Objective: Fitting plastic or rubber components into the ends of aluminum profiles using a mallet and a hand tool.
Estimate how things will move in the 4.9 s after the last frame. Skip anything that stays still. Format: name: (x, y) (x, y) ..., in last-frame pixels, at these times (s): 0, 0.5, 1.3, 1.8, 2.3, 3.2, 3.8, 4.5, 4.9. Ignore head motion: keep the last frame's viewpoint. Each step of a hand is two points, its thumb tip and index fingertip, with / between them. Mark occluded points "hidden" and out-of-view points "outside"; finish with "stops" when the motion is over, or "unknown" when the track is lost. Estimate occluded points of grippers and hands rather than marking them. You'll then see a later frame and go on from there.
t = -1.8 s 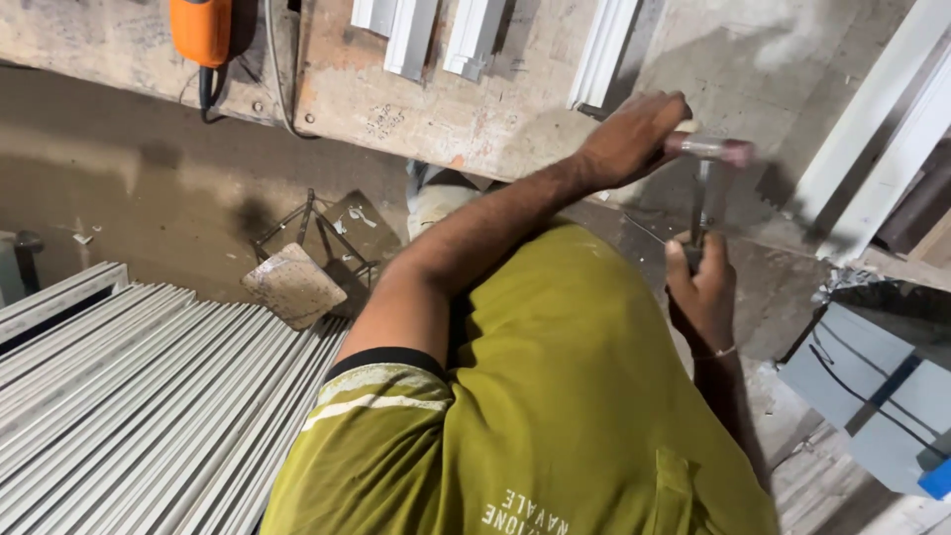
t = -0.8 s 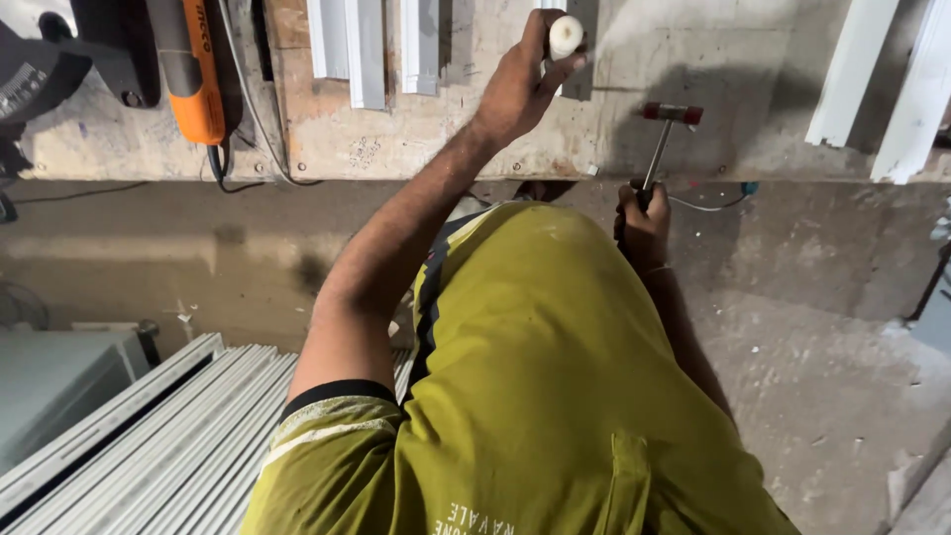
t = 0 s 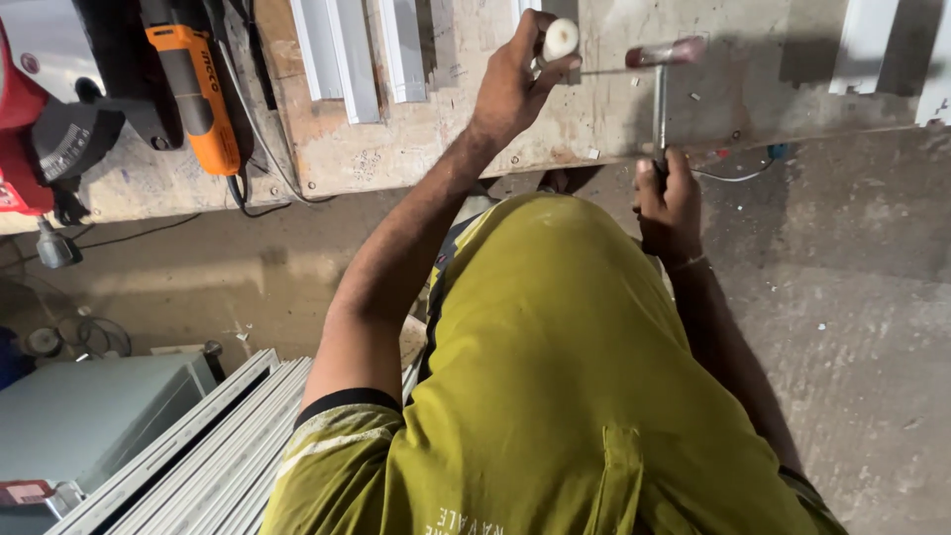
red-tipped mallet with black grip: (660, 131) (663, 101) (624, 45) stops
chisel with cream handle: (560, 45) (514, 9) (429, 89) (465, 65) (515, 0) (130, 135) (388, 142) (383, 211) hidden
long white aluminum profile: (528, 9) (528, 9) (528, 9) outside outside outside outside outside outside
left hand: (578, 61)/(557, 29) (523, 6)/outside (435, 81)/(414, 64) (483, 64)/(472, 55) (547, 16)/outside (160, 95)/(128, 84) (413, 126)/(397, 122) (403, 211)/(396, 212) (433, 296)/(423, 306)
right hand: (642, 166)/(645, 160) (640, 150)/(657, 133) (575, 67)/(594, 45) (549, 65)/(568, 42) (556, 72)/(576, 41) (872, 48)/(896, 7) outside (517, 7)/outside (506, 16)/outside

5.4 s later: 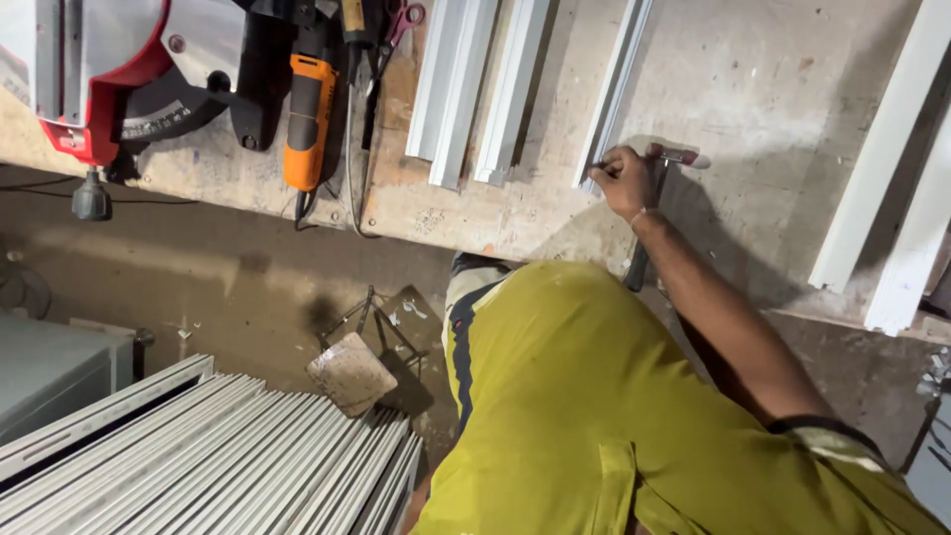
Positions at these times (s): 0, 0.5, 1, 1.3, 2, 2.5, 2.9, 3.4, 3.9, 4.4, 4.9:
red-tipped mallet with black grip: (652, 211) (652, 211) (652, 211) (652, 211) (652, 211) (652, 211) (652, 211) (652, 211) (652, 211) (679, 224) (726, 221)
chisel with cream handle: hidden hidden hidden hidden (407, 320) (587, 187) (610, 161) (610, 158) (616, 165) stops
long white aluminum profile: (617, 82) (638, 127) stops
left hand: (414, 345)/(401, 351) (400, 336)/(387, 338) (404, 342)/(391, 339) (419, 343)/(407, 340) (424, 317)/(412, 306) (601, 199)/(600, 174) (622, 182)/(618, 165) stops
right hand: (590, 174)/(605, 163) (621, 335)/(615, 326) (621, 375)/(619, 367) (619, 375)/(617, 368) (635, 418)/(623, 435) (634, 445)/(631, 455) (642, 362)/(642, 357) (647, 344)/(652, 339) (682, 285)/(686, 280) (656, 228)/(662, 214) (696, 249)/(715, 210)

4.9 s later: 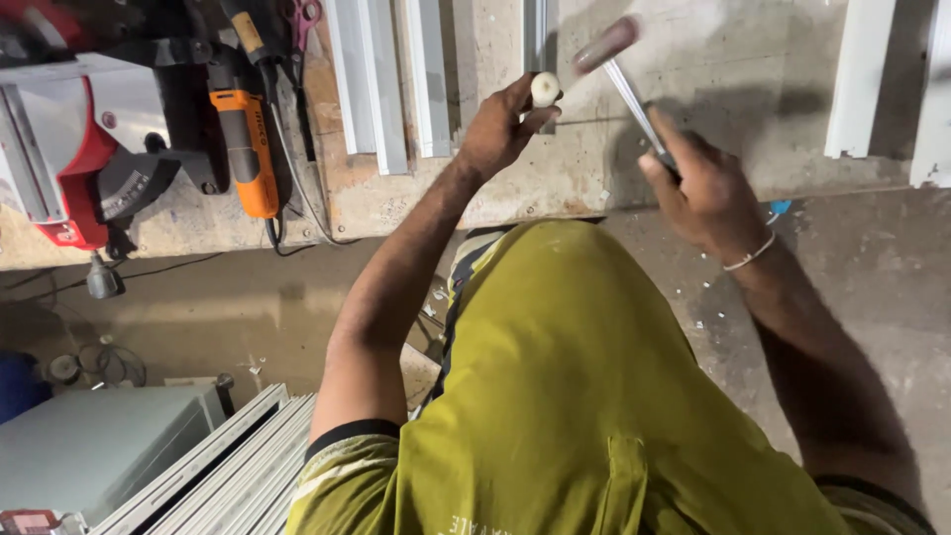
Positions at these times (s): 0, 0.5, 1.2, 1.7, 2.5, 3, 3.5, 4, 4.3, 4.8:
red-tipped mallet with black grip: (645, 125) (663, 176) (647, 187) (629, 150) (622, 133) (577, 125) (580, 133) (579, 133) (618, 123) (643, 154)
chisel with cream handle: (545, 94) (540, 102) (542, 94) (560, 98) (564, 113) (572, 162) (555, 109) (559, 105) (551, 108) (555, 111)
left hand: (556, 109)/(551, 85) (554, 125)/(552, 98) (547, 108)/(542, 87) (562, 113)/(550, 79) (559, 124)/(552, 91) (558, 161)/(559, 130) (545, 128)/(539, 90) (543, 124)/(540, 86) (544, 126)/(540, 101) (551, 134)/(543, 107)
right hand: (646, 160)/(656, 108) (648, 199)/(665, 157) (641, 211)/(653, 176) (629, 184)/(634, 144) (611, 156)/(612, 112) (584, 150)/(577, 123) (580, 155)/(573, 119) (580, 156)/(572, 118) (611, 158)/(620, 115) (627, 173)/(637, 132)

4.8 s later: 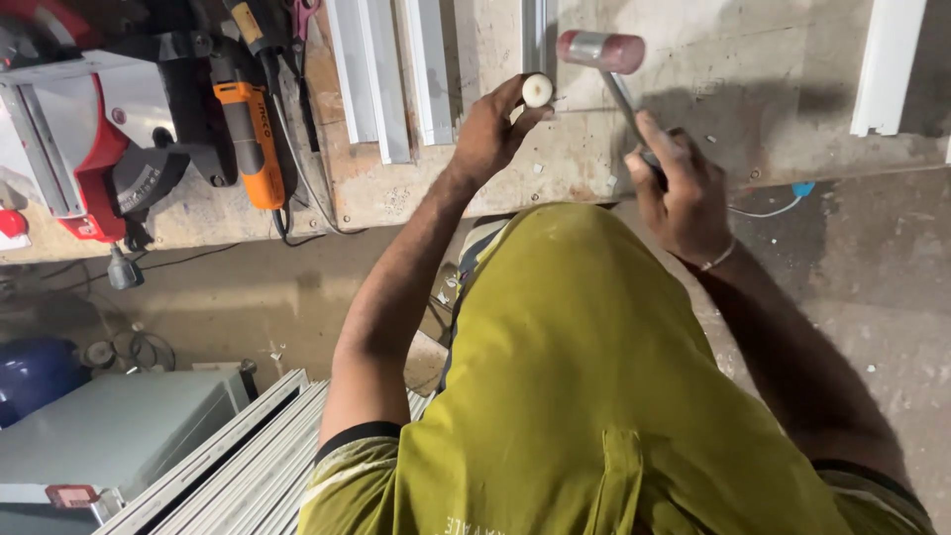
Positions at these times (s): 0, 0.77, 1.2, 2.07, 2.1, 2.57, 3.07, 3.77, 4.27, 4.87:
red-tipped mallet with black grip: (639, 134) (610, 134) (597, 124) (580, 124) (585, 120) (640, 109) stops
chisel with cream handle: (536, 94) (484, 58) (545, 66) stops
long white aluminum profile: (535, 37) (535, 37) outside (550, 5) (550, 6) outside outside outside outside outside
left hand: (552, 116)/(543, 88) (509, 48)/(479, 38) (556, 47)/outside (568, 45)/outside (568, 44)/outside (581, 4)/outside (637, 14)/outside (667, 33)/outside (674, 15)/outside (668, 16)/outside
right hand: (630, 154)/(639, 110) (605, 168)/(618, 131) (584, 173)/(600, 140) (573, 169)/(590, 135) (576, 166)/(595, 133) (610, 104)/(621, 87) (658, 114)/(666, 114) (691, 115)/(696, 112) (678, 146)/(676, 163) (686, 126)/(691, 106)

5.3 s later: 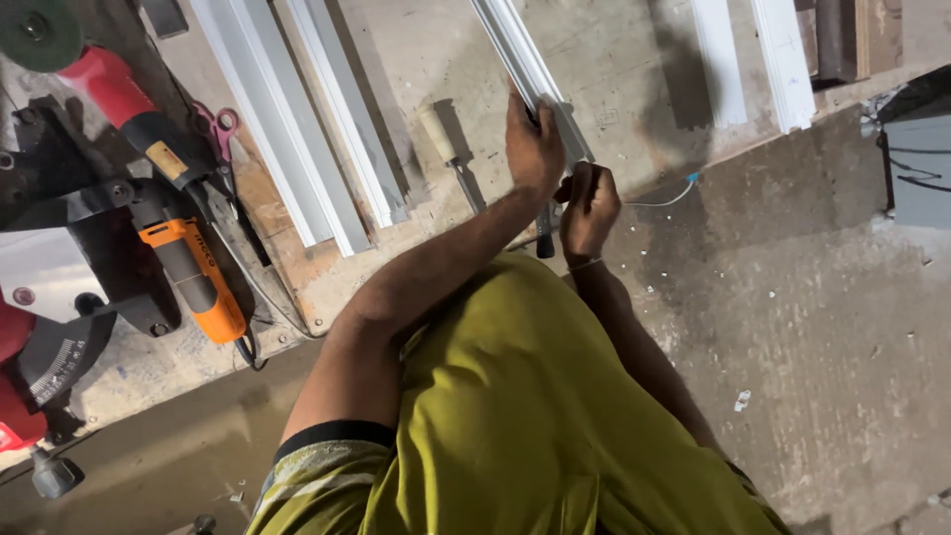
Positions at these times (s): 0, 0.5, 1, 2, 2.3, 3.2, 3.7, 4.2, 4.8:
red-tipped mallet with black grip: (544, 201) (544, 201) (564, 192) (569, 190) (568, 190) (546, 173) (581, 171) (562, 134) (562, 134)
chisel with cream handle: (450, 159) (450, 159) (468, 182) (480, 171) (476, 170) (475, 170) (442, 147) (455, 143) (482, 129)
long white aluminum profile: (523, 62) (479, 78) (492, 132) (492, 132) (492, 132) (492, 132) (492, 132) (470, 104) (486, 56)
left hand: (544, 105)/(507, 74) (491, 114)/(456, 81) (455, 147)/(433, 143) (475, 170)/(464, 154) (477, 170)/(467, 156) (487, 173)/(475, 153) (448, 148)/(430, 135) (476, 145)/(458, 140) (500, 113)/(502, 105)
right hand: (586, 166)/(574, 173) (539, 184)/(534, 177) (545, 205)/(560, 181) (563, 207)/(573, 190) (564, 209)/(573, 191) (572, 197)/(566, 168) (586, 205)/(586, 177) (538, 170)/(536, 152) (539, 146)/(531, 148)

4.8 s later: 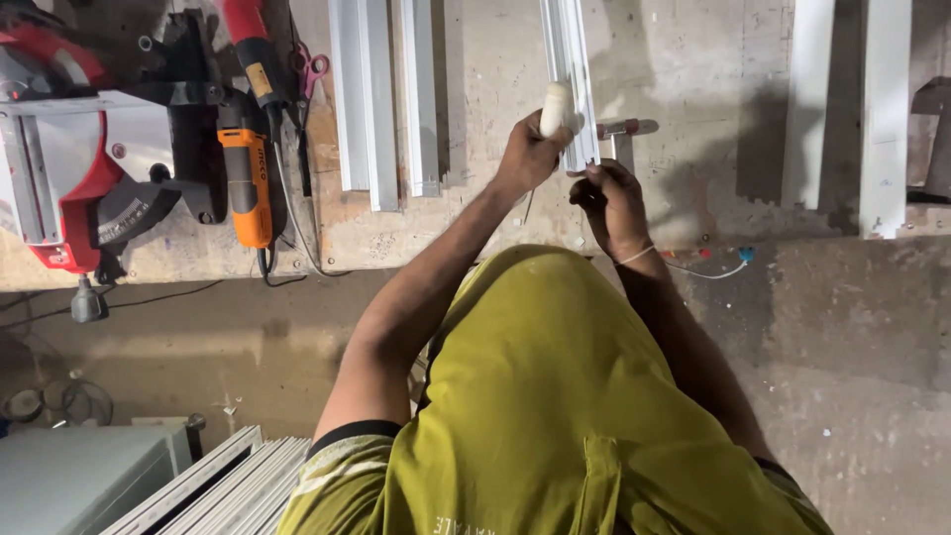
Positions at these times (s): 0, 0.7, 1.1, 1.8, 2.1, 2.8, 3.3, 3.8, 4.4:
chisel with cream handle: (547, 140) (521, 150) (523, 176) (483, 123) stops
long white aluminum profile: (568, 67) (528, 19) outside outside outside outside outside (876, 7) (840, 102)
left hand: (567, 128)/(571, 122) (540, 154)/(522, 144) (533, 187)/(519, 180) (484, 160)/(497, 121) (498, 161)/(500, 124) (519, 166)/(507, 136) (518, 169)/(503, 140) (517, 173)/(501, 143) (505, 178)/(490, 156)
right hand: (594, 167)/(586, 167) (619, 185)/(615, 183) (541, 156)/(526, 157) (602, 187)/(635, 155) (675, 182)/(701, 155) (795, 142)/(830, 119) (799, 144)/(838, 118) (823, 155)/(858, 138) (803, 158)/(839, 143)

